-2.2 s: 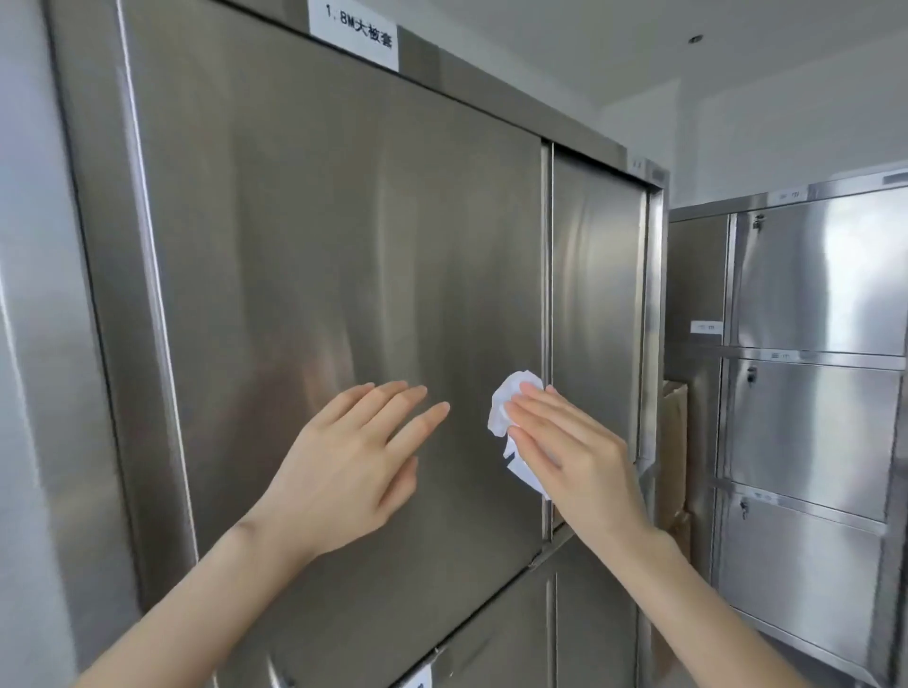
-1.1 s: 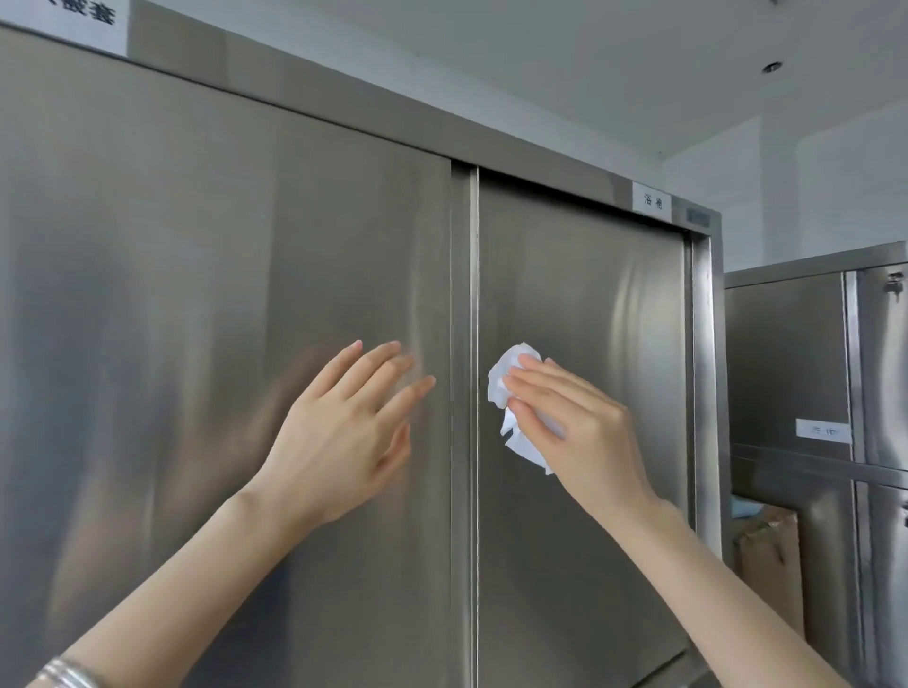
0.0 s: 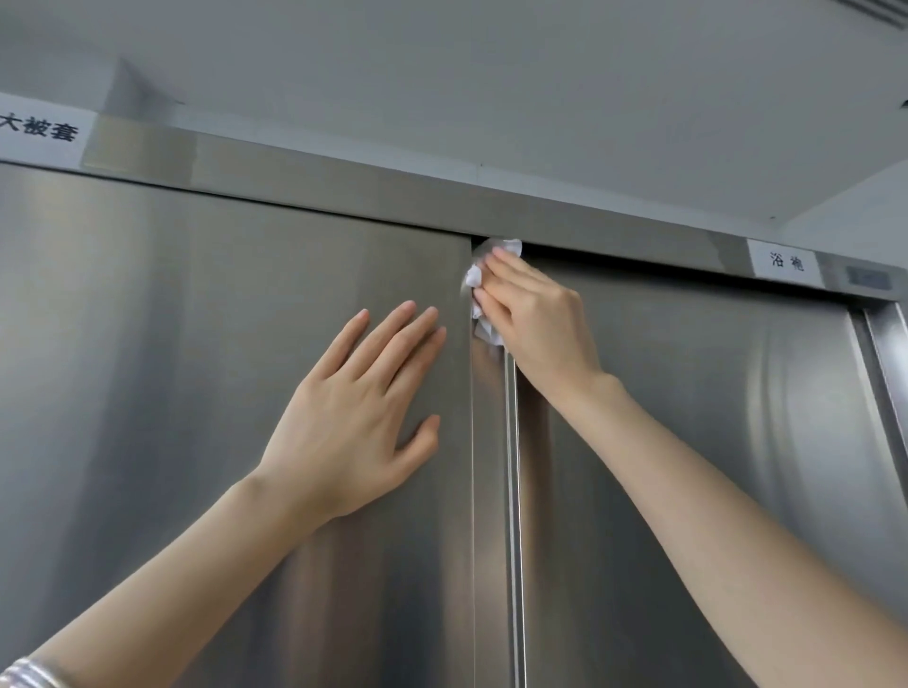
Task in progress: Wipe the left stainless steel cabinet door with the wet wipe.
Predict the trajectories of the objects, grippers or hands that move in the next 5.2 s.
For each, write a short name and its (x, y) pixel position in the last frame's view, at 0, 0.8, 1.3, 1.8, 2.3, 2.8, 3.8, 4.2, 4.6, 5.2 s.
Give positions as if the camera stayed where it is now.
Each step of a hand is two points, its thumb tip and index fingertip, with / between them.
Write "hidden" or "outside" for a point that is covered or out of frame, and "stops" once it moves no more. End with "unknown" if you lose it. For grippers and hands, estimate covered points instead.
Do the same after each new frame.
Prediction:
white wet wipe: (490, 288) (494, 297) (490, 299) (492, 295) (487, 290) (489, 290) (491, 430) (494, 589) outside outside
left hand: (431, 413)/(429, 334) (433, 410)/(429, 333) (432, 409)/(429, 332) (432, 409)/(426, 330) (429, 407)/(419, 330) (428, 410)/(418, 329) (433, 624)/(432, 516) outside outside outside
right hand: (485, 288)/(482, 273) (482, 327)/(481, 290) (489, 307)/(480, 280) (474, 341)/(477, 289) (492, 308)/(478, 271) (483, 304)/(479, 277) (487, 450)/(483, 422) (484, 612)/(480, 581) outside outside

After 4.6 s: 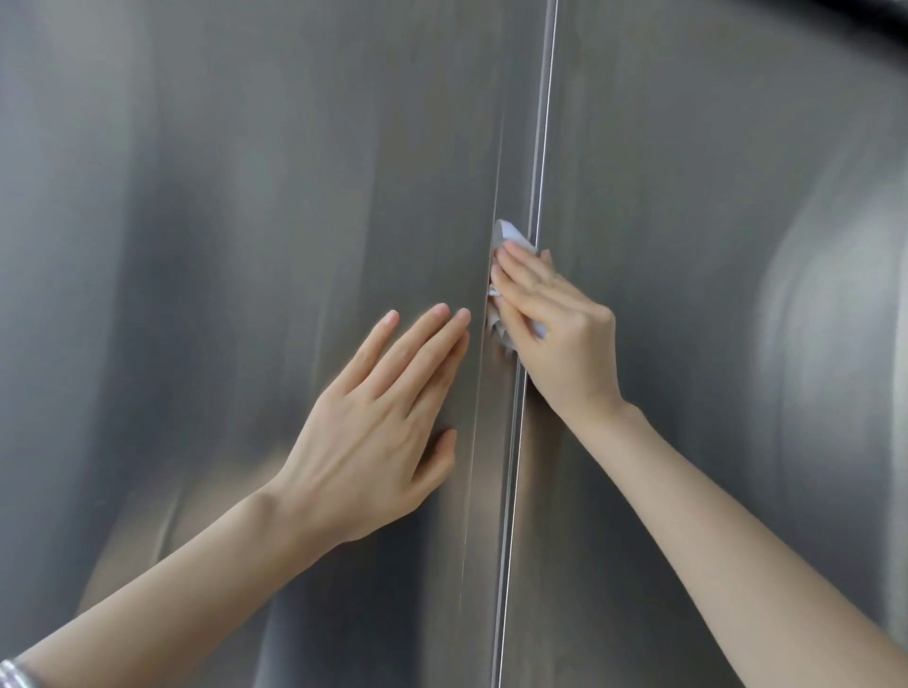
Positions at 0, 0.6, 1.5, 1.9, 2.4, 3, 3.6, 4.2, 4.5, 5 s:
white wet wipe: (511, 274) (496, 425) (484, 581) outside outside outside outside outside outside outside
stainless steel sliding cabinet door: (717, 348) (717, 348) (717, 348) (717, 348) (717, 348) (717, 348) (717, 348) (717, 348) (763, 224) (764, 213)
left hand: (440, 418)/(451, 334) (410, 562)/(418, 462) outside/(408, 635) outside/(410, 636) outside outside outside (884, 344)/(891, 294) (885, 277)/(862, 232) (857, 276)/(855, 223)
right hand: (504, 289)/(500, 266) (484, 442)/(482, 419) (474, 590)/(467, 572) outside outside outside outside outside outside outside

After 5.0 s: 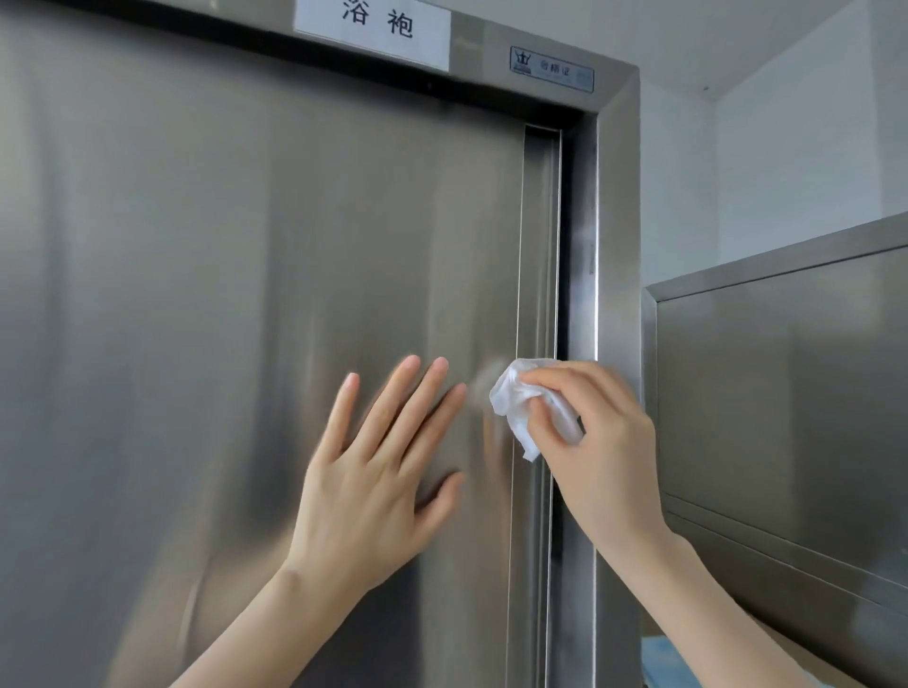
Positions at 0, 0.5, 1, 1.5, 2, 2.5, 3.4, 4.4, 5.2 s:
white wet wipe: (529, 403) (427, 233) (400, 186) (399, 253) (393, 436) (387, 544) outside outside outside
stainless steel sliding cabinet door: (277, 390) (155, 376) (151, 346) (160, 361) (170, 372) (183, 422) (166, 523) (156, 590) (162, 587)
left hand: (446, 459)/(445, 381) (367, 322)/(360, 228) (342, 277)/(329, 183) (331, 387)/(320, 280) (316, 443)/(300, 334) (349, 420)/(362, 347) (315, 606)/(360, 521) outside/(348, 670) outside/(350, 665)
right hand: (545, 398)/(525, 379) (446, 239)/(429, 222) (411, 181)/(394, 188) (409, 233)/(393, 243) (401, 411)/(383, 422) (399, 512)/(384, 519) outside/(370, 684) outside outside

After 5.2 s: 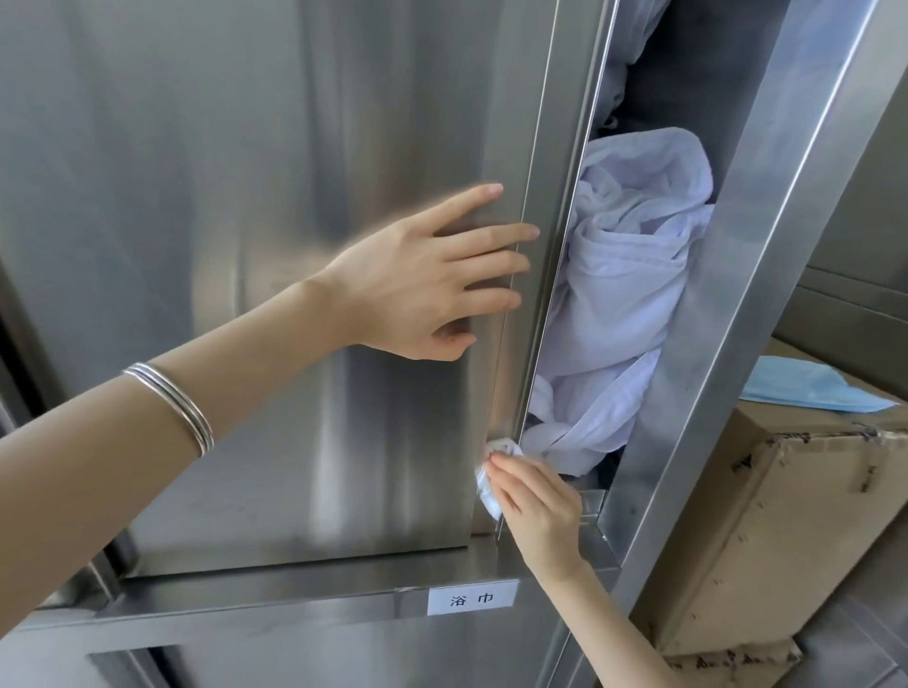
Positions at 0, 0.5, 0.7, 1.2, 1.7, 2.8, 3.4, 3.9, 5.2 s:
white wet wipe: (497, 474) (485, 540) (485, 538) (552, 499) (628, 484) (684, 573) outside hidden outside
stainless steel sliding cabinet door: (298, 255) (298, 272) (300, 270) (329, 259) (403, 259) (401, 336) stops
left hand: (473, 312)/(502, 279) (473, 313)/(500, 280) (474, 311)/(501, 281) (513, 312)/(540, 284) (623, 300)/(631, 284) (600, 460)/(634, 437) outside unknown
right hand: (499, 456)/(496, 459) (486, 540)/(479, 530) (483, 542)/(481, 525) (556, 486)/(560, 480) (634, 479)/(638, 464) (687, 558)/(690, 545) outside unknown

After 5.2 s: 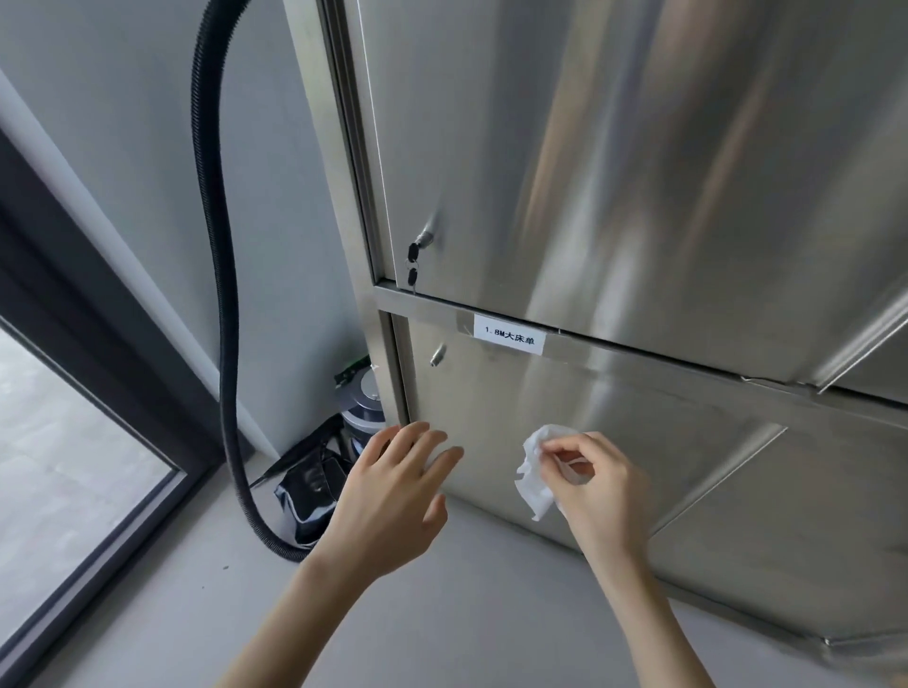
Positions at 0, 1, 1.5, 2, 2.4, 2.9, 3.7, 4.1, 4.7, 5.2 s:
white wet wipe: (543, 468) (408, 358) (404, 331) (400, 322) (398, 339) (404, 349) (410, 377) (411, 390) (417, 418) (419, 419)
left hand: (433, 503)/(453, 459) (360, 363)/(378, 346) (391, 346)/(384, 316) (393, 352)/(374, 315) (392, 353)/(374, 316) (384, 349)/(379, 315) (395, 348)/(388, 337) (395, 362)/(390, 352) (396, 380)/(393, 368) (398, 396)/(397, 379)
right hand: (543, 456)/(545, 458) (412, 356)/(407, 355) (408, 328)/(403, 324) (399, 326)/(400, 322) (397, 334)/(397, 332) (408, 346)/(402, 345) (414, 375)/(409, 373) (415, 387)/(412, 385) (418, 418)/(415, 414) (420, 423)/(418, 417)

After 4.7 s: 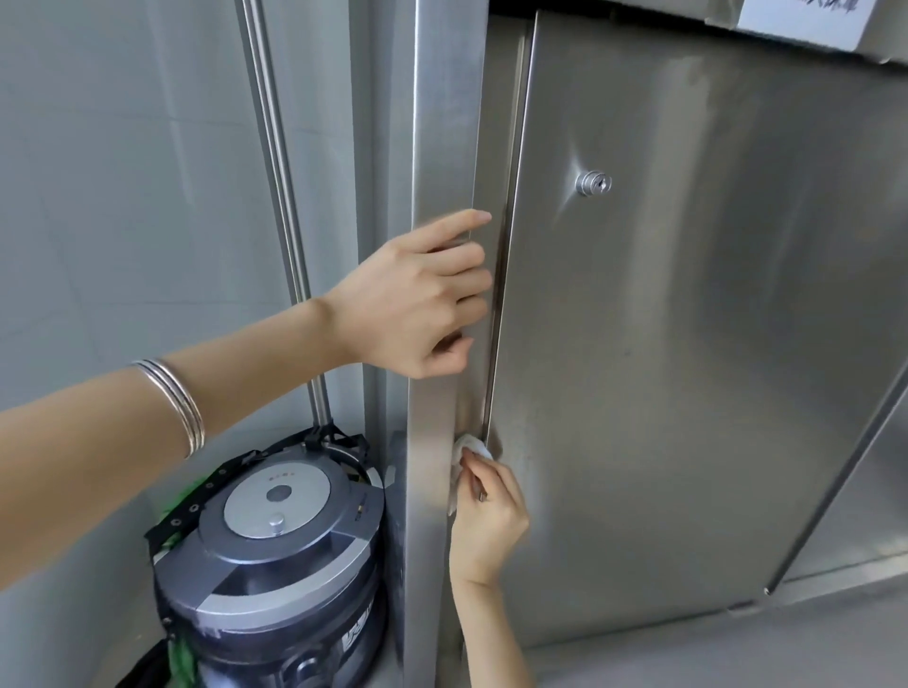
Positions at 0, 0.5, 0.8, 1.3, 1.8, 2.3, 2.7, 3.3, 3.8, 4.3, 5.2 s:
white wet wipe: (467, 462) (464, 470) (459, 507) (456, 562) (453, 596) (446, 647) (448, 646) (544, 591) (726, 500) outside outside
left hand: (470, 312)/(442, 299) (460, 381)/(434, 349) (458, 401)/(435, 375) (452, 446)/(435, 426) (445, 508)/(428, 485) (450, 506)/(431, 485) (451, 525)/(429, 507) (449, 526)/(426, 513) (503, 519)/(484, 517) (861, 353)/(857, 314) outside
right hand: (468, 461)/(459, 454) (468, 478)/(461, 464) (460, 511)/(455, 496) (469, 558)/(456, 552) (453, 603)/(449, 586) (451, 644)/(447, 628) (442, 653)/(443, 642) (548, 580)/(541, 573) (726, 483)/(729, 478) outside outside

